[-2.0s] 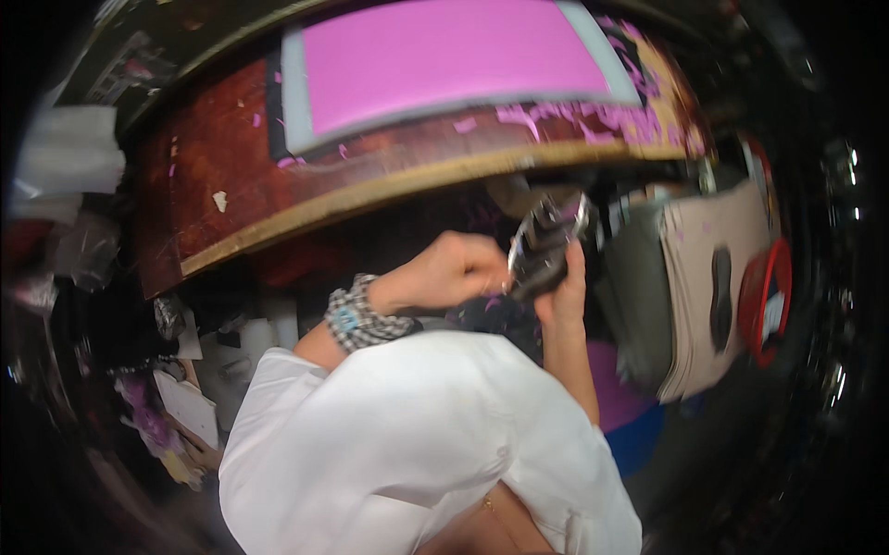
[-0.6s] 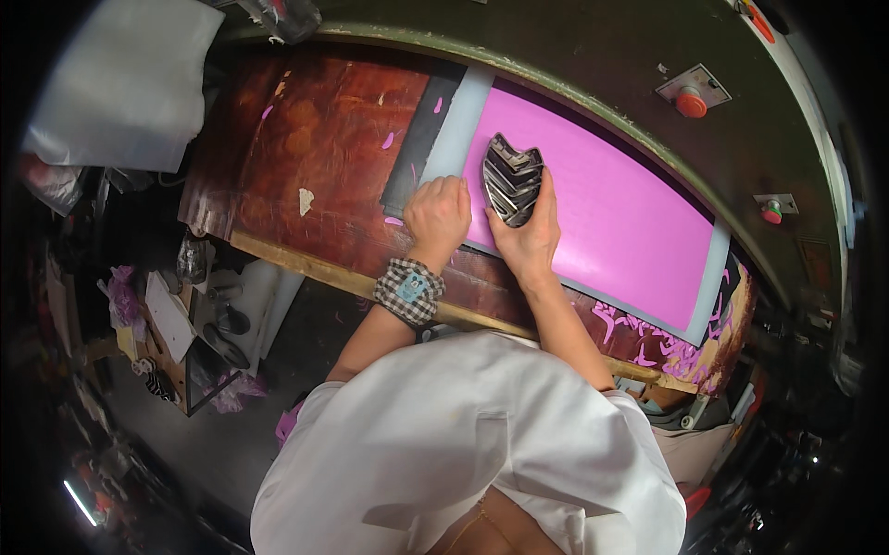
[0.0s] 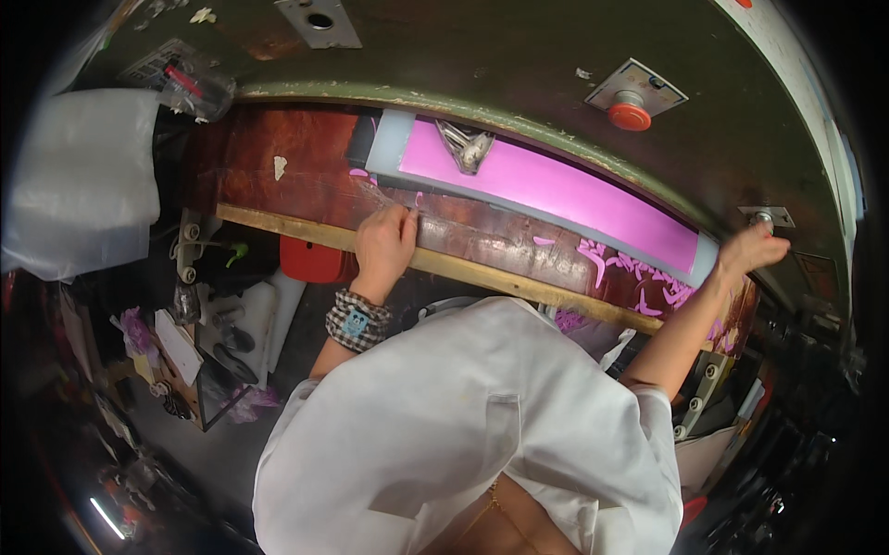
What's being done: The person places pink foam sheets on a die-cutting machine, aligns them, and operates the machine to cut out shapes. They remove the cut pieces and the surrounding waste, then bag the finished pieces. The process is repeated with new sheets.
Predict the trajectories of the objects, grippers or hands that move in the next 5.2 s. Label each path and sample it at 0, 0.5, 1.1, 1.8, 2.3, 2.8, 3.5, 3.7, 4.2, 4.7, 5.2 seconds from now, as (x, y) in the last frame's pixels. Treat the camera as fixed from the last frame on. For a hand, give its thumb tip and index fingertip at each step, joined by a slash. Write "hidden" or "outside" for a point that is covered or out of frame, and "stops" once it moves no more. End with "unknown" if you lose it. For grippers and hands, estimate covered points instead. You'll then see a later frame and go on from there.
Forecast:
metal cutting die: (465, 146) (465, 146) (465, 146) (489, 219) (513, 242) (506, 286) (506, 286) (506, 286) (514, 269) (570, 266) (591, 282)
red-brown wooden sliding table: (479, 233) (475, 226) (457, 279) (435, 340) (435, 340) (460, 352) (430, 313) (406, 308) (484, 348) stops
left hand: (413, 204)/(404, 213) (420, 215)/(414, 219) (400, 243)/(397, 235) (445, 225)/(449, 233) (406, 236)/(388, 210) (403, 291)/(403, 275) (446, 309)/(445, 300) (456, 313)/(449, 314) (451, 282)/(455, 268) (547, 244)/(540, 246) (449, 296)/(451, 283)
right hand: (764, 218)/(785, 251) (692, 263)/(718, 272) (523, 244)/(554, 212) (477, 265)/(523, 221) (493, 279)/(551, 236) (713, 320)/(739, 339) (585, 343)/(600, 331) (577, 356)/(583, 348) (500, 274)/(545, 239) (570, 281)/(599, 242) (563, 291)/(623, 267)

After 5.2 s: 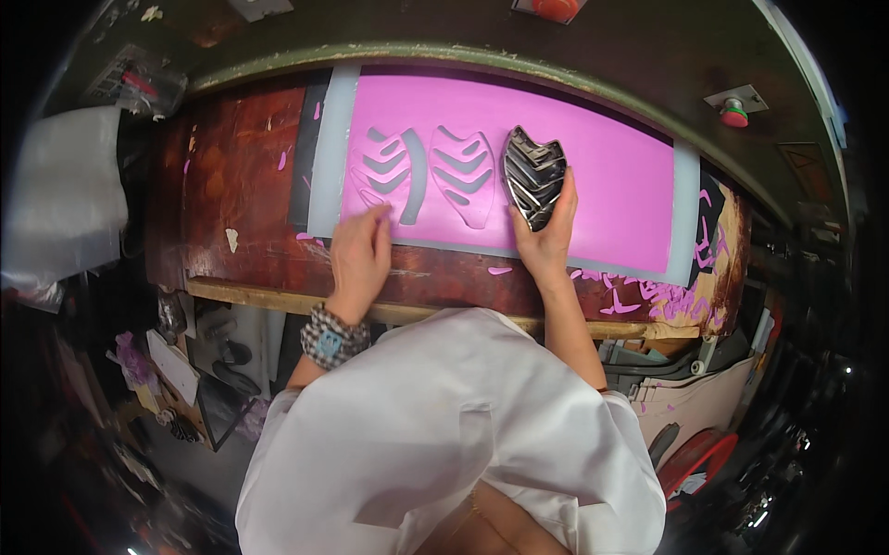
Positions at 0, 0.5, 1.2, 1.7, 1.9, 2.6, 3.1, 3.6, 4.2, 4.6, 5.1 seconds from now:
red-brown wooden sliding table: (458, 273) (462, 272) (526, 232) (571, 240) (541, 227) (511, 226) (585, 254) (514, 222) (485, 205) (503, 205) (486, 252)
left hand: (386, 227)/(385, 212) (410, 276)/(409, 272) (372, 232)/(366, 227) (490, 241)/(473, 236) (452, 231)/(434, 224) (422, 233)/(404, 227) (543, 247)/(536, 247) (535, 248)/(539, 237) (450, 213)/(444, 205) (443, 214)/(440, 211) (445, 257)/(437, 255)
right hand: (514, 207)/(574, 165) (657, 293)/(664, 284) (730, 414)/(728, 407) (804, 311)/(802, 306) (807, 293)/(805, 289) (809, 276)/(808, 276) (777, 268)/(775, 261) (692, 171)/(700, 156) (735, 152)/(723, 159) (627, 238)/(635, 228) (586, 257)/(601, 239)

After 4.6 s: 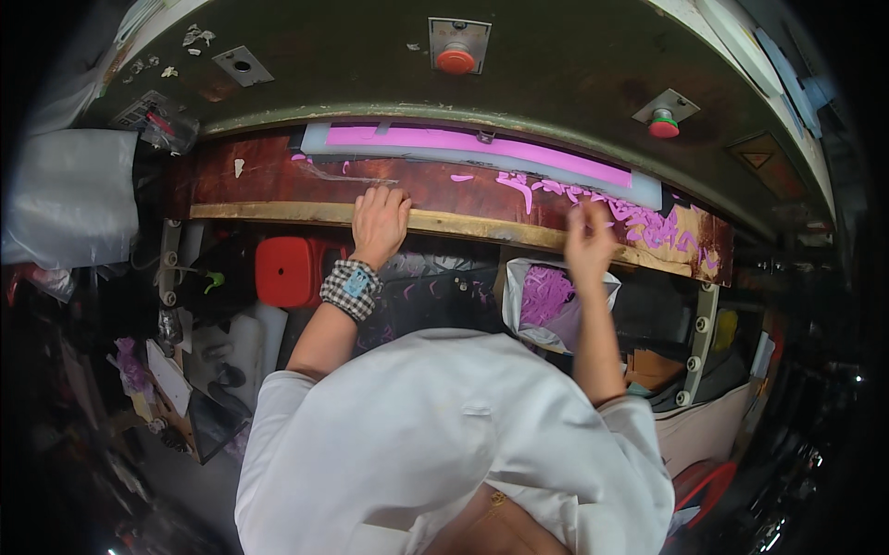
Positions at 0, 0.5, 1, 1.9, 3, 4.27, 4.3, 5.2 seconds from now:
metal cutting die: (485, 137) (485, 137) (502, 187) (539, 194) (549, 239) (616, 418) (616, 421) (603, 410)
red-brown wooden sliding table: (458, 189) (447, 233) (453, 286) (453, 286) (473, 296) (480, 474) stops
pink slotted foam cutout: hidden hidden hidden hidden hidden (603, 419) (603, 421) (427, 325)
left hand: (406, 202)/(403, 200) (409, 239)/(402, 239) (433, 225)/(430, 216) (422, 217)/(419, 195) (424, 277)/(420, 275) (572, 448)/(570, 434) (576, 450)/(572, 437) (411, 320)/(400, 294)
right hand: (580, 204)/(588, 196) (543, 229)/(555, 211) (496, 215)/(540, 181) (522, 220)/(570, 185) (551, 315)/(560, 305) (605, 443)/(617, 420) (605, 446)/(615, 424) (585, 427)/(628, 417)

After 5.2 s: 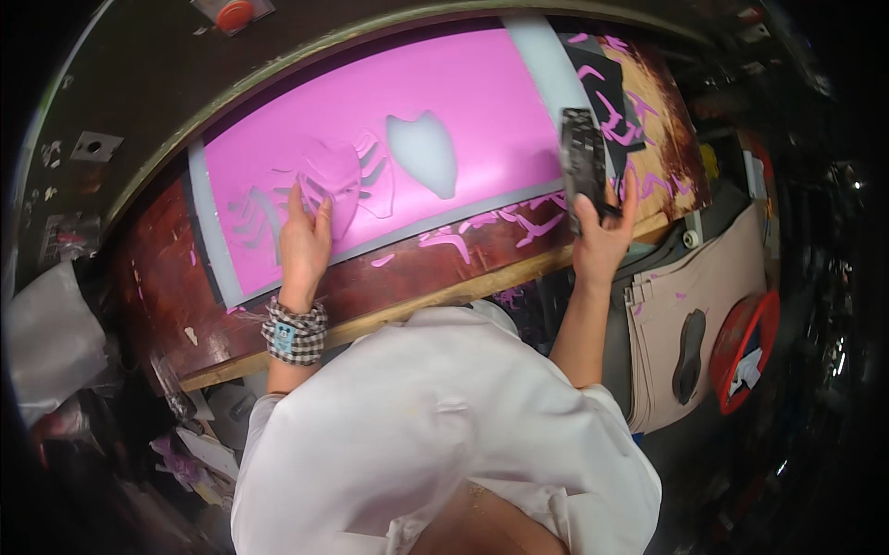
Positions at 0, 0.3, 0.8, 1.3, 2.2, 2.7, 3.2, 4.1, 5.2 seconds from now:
metal cutting die: (583, 166) (493, 124) (444, 111) (444, 111) (447, 131) (590, 177) (561, 171) (524, 145) (519, 172)
large pink foam sheet: (382, 146) (382, 146) (382, 146) (382, 146) (382, 146) (371, 194) (381, 176) (366, 190) (366, 190)
red-brown wooden sliding table: (417, 264) (417, 264) (366, 229) (349, 179) (414, 289) stops
pink slotted foam cutout: (331, 185) (348, 240) stops
pink slotted foam cutout: hidden hidden hidden hidden hidden (561, 169) (536, 173) (384, 209) (320, 326)
left hand: (320, 197)/(301, 183) (289, 223)/(268, 204) (351, 267)/(350, 257) (318, 229)/(317, 226) (296, 256)/(292, 250) (258, 293)/(244, 292) (255, 290)/(241, 297) (392, 239)/(382, 220) (301, 325)/(306, 309)
right hand: (579, 200)/(622, 170) (483, 153)/(529, 103) (509, 81)/(556, 60) (439, 58)/(513, 29) (448, 160)/(482, 112) (600, 190)/(606, 177) (568, 202)/(593, 167) (516, 170)/(539, 117) (509, 224)/(498, 220)

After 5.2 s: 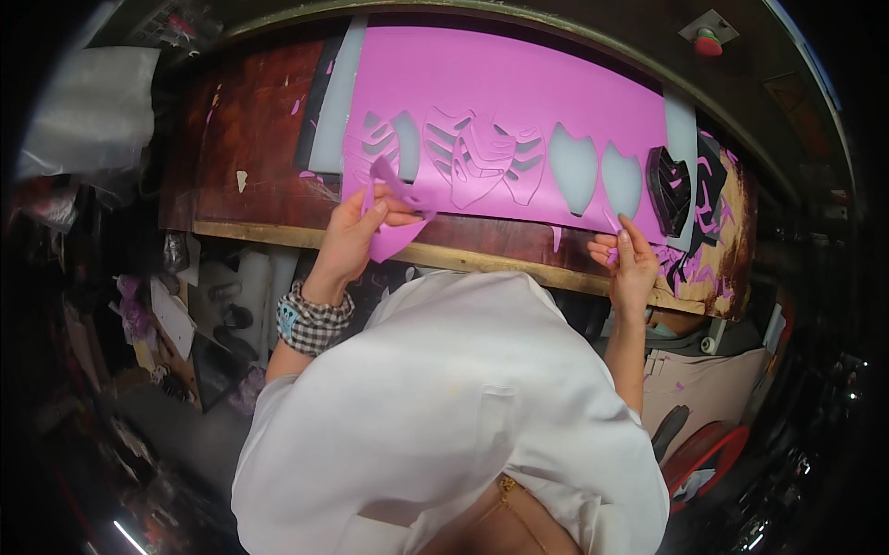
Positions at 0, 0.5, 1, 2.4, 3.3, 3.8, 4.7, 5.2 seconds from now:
pink slotted foam cutout: (481, 161) (481, 161) (481, 161) (470, 130) (382, 263) (368, 282) (361, 277) (294, 278)
pink slotted foam cutout: (393, 215) (425, 224) (426, 210) (282, 134) stops
left hand: (390, 198)/(402, 188) (407, 213)/(420, 199) (397, 223)/(405, 200) (439, 127)/(452, 134) (329, 233)/(365, 231) (364, 260)/(382, 250) (354, 248)/(357, 241) (285, 274)/(299, 269)
right hand: (621, 230)/(611, 222) (474, 214)/(479, 215) (468, 191)/(449, 196) (501, 213)/(491, 220) (585, 226)/(567, 231) (426, 245)/(422, 220) (419, 207)/(420, 199) (462, 223)/(459, 222)

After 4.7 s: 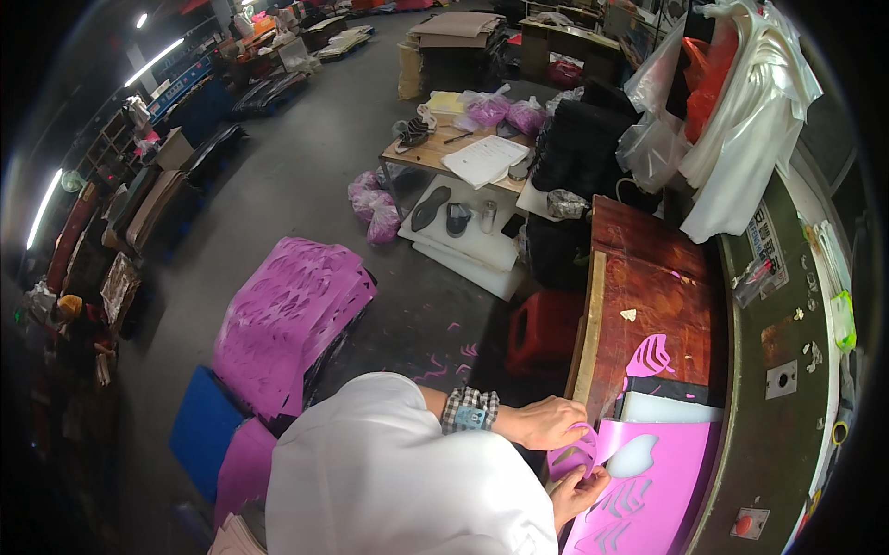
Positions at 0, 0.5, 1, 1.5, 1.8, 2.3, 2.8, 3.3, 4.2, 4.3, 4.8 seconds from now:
large pink foam sheet: (642, 493) (642, 493) (621, 521) (615, 524) (621, 519) (615, 525) (627, 526) (643, 546) stops
pink slotted foam cutout: (625, 499) (625, 499) (625, 499) (625, 499) (632, 506) (700, 455) hidden hidden hidden hidden hidden
pink slotted foam cutout: (611, 538) (611, 538) (611, 538) (611, 538) (611, 538) (611, 538) (619, 538) (633, 522) outside outside (637, 531)
pink slotted foam cutout: (575, 452) (597, 410) (670, 359) (689, 413) stops
left hand: (580, 435)/(579, 432) (573, 373)/(571, 383) (641, 368)/(653, 348) (660, 427)/(672, 422) (599, 506)/(615, 516) (709, 456)/(703, 452) (604, 541)/(613, 545) (679, 493)/(664, 502) outside outside (668, 515)/(656, 520)
right hand: (581, 468)/(588, 470) (571, 503)/(571, 501) (558, 543)/(555, 533) (573, 532)/(577, 520) (580, 534)/(587, 522) (570, 523)/(571, 513) outside/(582, 545) (602, 541)/(610, 548) outside outside (611, 542)/(596, 552)

